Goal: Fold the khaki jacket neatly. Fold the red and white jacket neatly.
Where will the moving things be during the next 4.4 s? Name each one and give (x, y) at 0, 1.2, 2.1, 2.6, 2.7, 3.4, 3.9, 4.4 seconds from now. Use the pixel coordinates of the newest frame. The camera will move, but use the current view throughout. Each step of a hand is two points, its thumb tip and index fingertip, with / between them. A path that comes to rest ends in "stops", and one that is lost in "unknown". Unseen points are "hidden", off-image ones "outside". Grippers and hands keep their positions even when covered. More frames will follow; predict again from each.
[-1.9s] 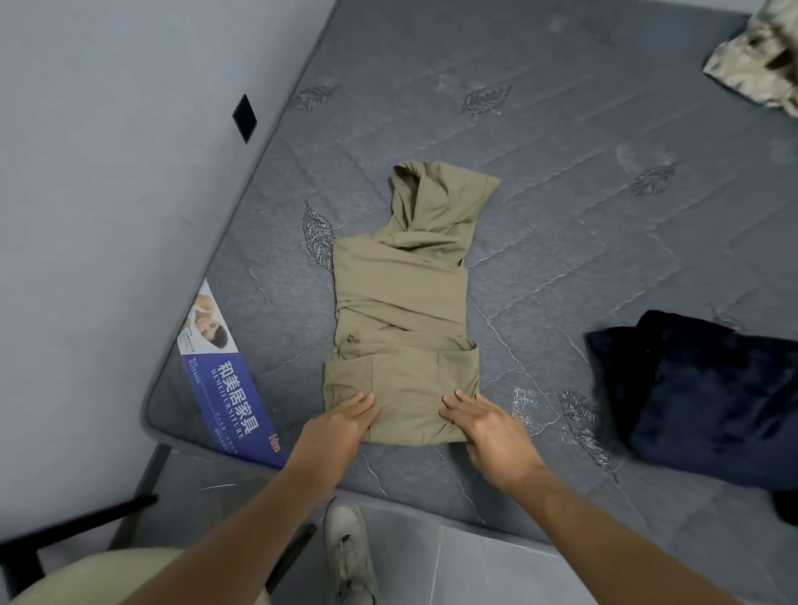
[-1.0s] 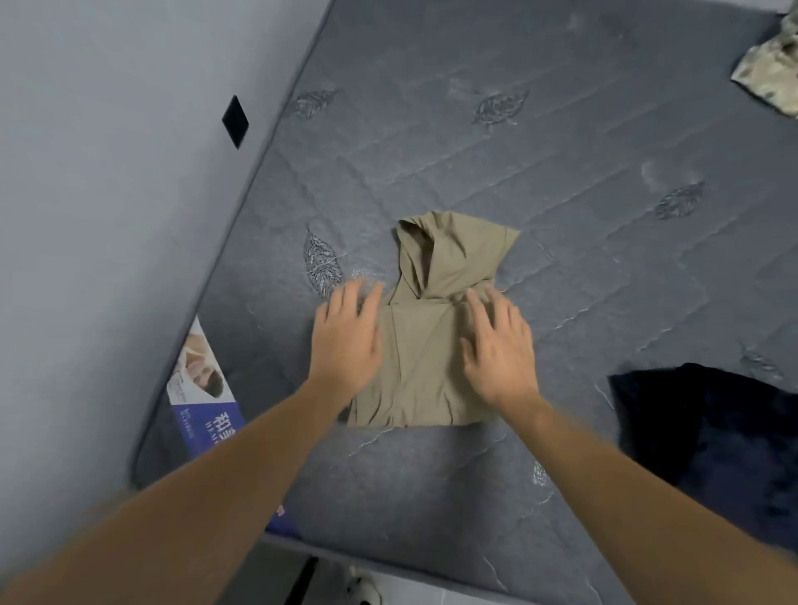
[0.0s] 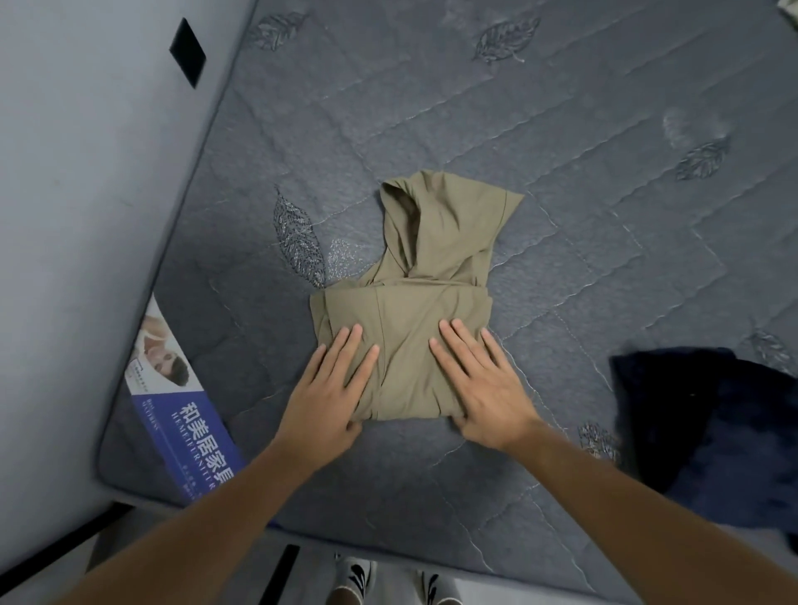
khaki hooded jacket: (409, 318) (408, 248) (409, 258) (516, 378) (526, 401) (589, 440) stops
left hand: (353, 420)/(369, 347) (404, 278)/(403, 239) (379, 241)/(343, 237) (495, 387)/(460, 339) (511, 413)/(474, 357) outside unknown
right hand: (455, 417)/(441, 336) (417, 267)/(422, 230) (447, 252)/(486, 244) (579, 380)/(603, 375) (593, 408)/(619, 399) outside unknown

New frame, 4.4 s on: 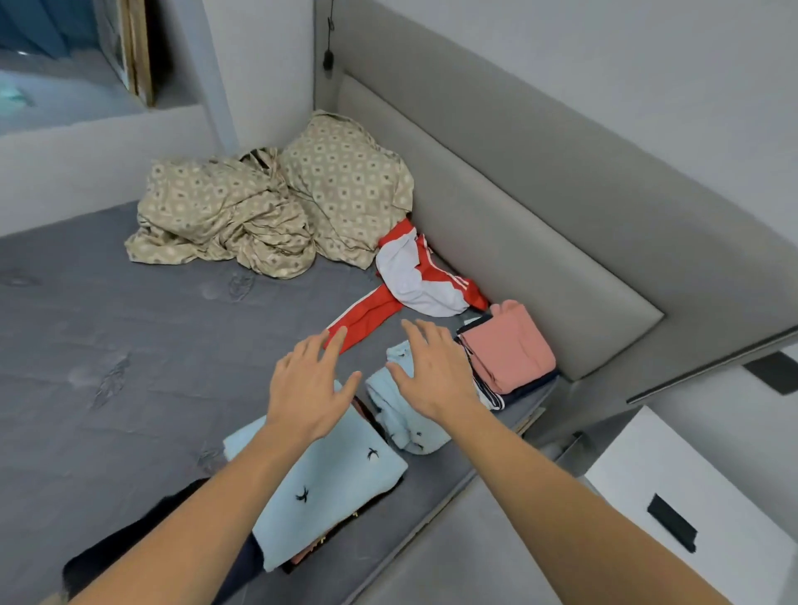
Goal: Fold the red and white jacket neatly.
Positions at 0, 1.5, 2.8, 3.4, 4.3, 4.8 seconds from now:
red and white jacket: (411, 281) (417, 286) (82, 388) outside outside outside
left hand: (358, 370)/(341, 331) (420, 283)/(415, 281) outside outside outside outside
right hand: (390, 358)/(408, 319) (433, 296)/(433, 278) (7, 333)/outside outside outside outside

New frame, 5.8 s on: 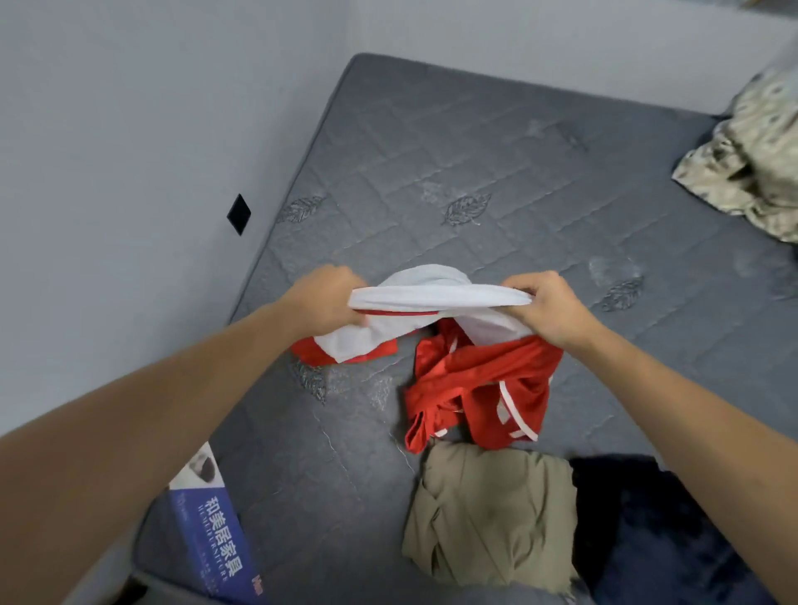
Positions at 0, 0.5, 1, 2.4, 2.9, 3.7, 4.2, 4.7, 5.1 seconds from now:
red and white jacket: (446, 343) (453, 343) (448, 355) (478, 338) (483, 310) hidden hidden (558, 422) (472, 374)
left hand: (371, 327)/(356, 315) (338, 292)/(358, 288) (472, 384)/(461, 322) (513, 291)/(514, 277) (471, 219)/(442, 229) unknown
right hand: (489, 306)/(494, 311) (571, 336)/(556, 326) (501, 348)/(511, 349) (482, 373)/(498, 349) (576, 271)/(564, 285) unknown

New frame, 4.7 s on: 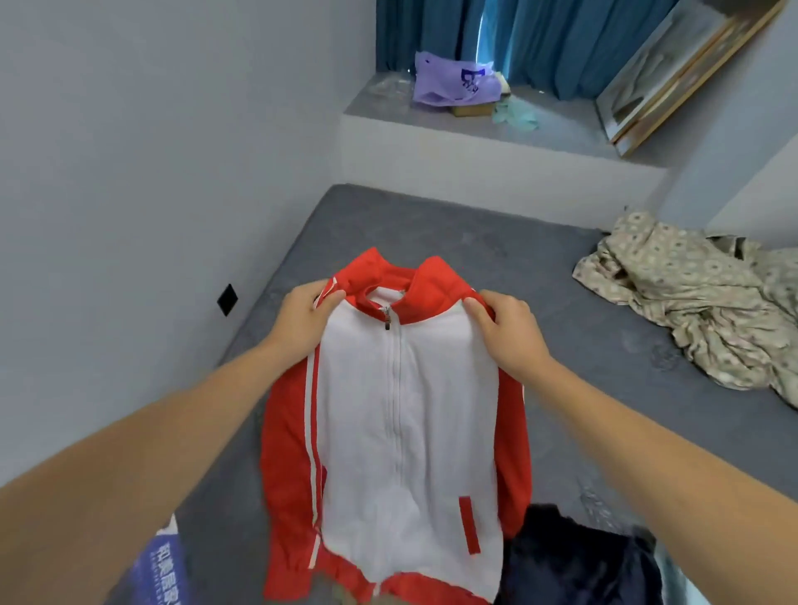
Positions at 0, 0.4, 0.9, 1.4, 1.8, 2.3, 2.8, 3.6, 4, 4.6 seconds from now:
red and white jacket: (399, 430) (392, 427) (400, 431) (395, 432) (400, 433) (408, 424) (422, 423) (431, 399) (459, 385) (434, 404)
left hand: (343, 291)/(325, 312) (362, 316)/(358, 327) (394, 364)/(389, 345) (428, 387)/(430, 367) (468, 427)/(467, 395) (461, 400)/(472, 379) (516, 371)/(513, 374) (535, 375)/(530, 359) (541, 370)/(538, 351) (514, 370)/(515, 352)
right hand: (471, 298)/(487, 326) (447, 327)/(455, 340) (430, 374)/(432, 357) (471, 400)/(481, 390) (480, 421)/(478, 426) (528, 390)/(524, 391) (542, 401)/(545, 399) (633, 397)/(635, 395) (617, 393)/(621, 385) (554, 390)/(560, 371)

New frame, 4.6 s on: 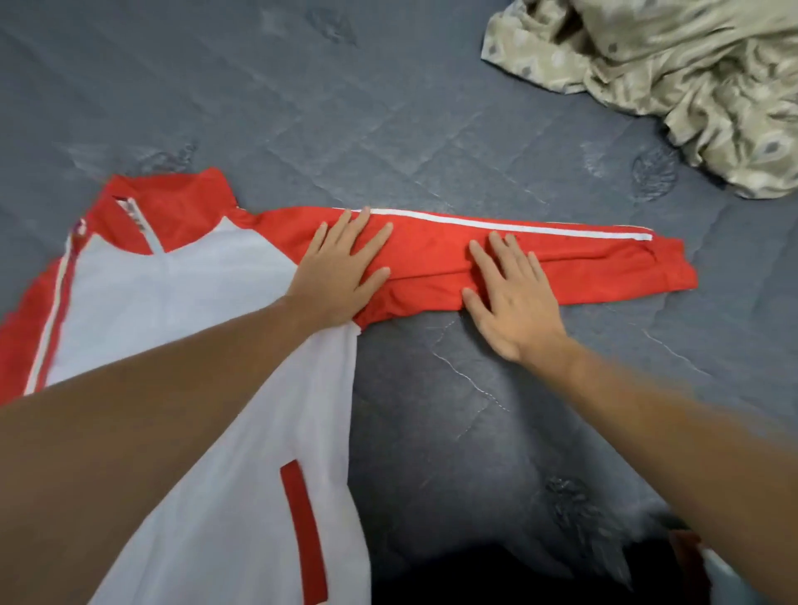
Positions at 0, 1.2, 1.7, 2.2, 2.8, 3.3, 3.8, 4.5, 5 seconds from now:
red and white jacket: (212, 399) (55, 503) (17, 500) outside outside outside outside (46, 520) (128, 467)
left hand: (385, 268)/(384, 228) outside outside outside outside outside outside outside (83, 305)/(35, 311)
right hand: (469, 290)/(477, 244) outside outside outside outside outside outside outside (367, 297)/(380, 262)

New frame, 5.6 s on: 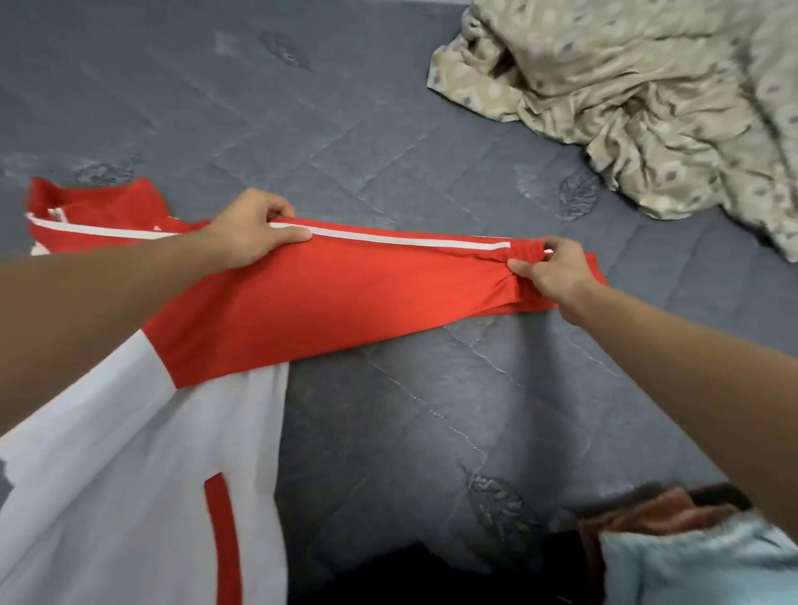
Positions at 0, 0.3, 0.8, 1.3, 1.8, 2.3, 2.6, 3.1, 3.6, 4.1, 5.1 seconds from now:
red and white jacket: (187, 399) (256, 350) (264, 334) (238, 380) (203, 427) (99, 508) outside (79, 552) (87, 566) (145, 469) (280, 348)
left hand: (308, 234)/(291, 237) (395, 214)/(380, 211) (423, 260)/(421, 226) (316, 339)/(315, 296) (137, 546)/(102, 484) outside outside outside outside (188, 492)/(203, 411) (469, 305)/(444, 261)
right hand: (505, 265)/(518, 255) (578, 255)/(595, 245) (529, 281)/(542, 249) (352, 340)/(359, 294) (207, 497)/(202, 437) outside outside outside outside (308, 429)/(330, 367) (552, 286)/(590, 239)

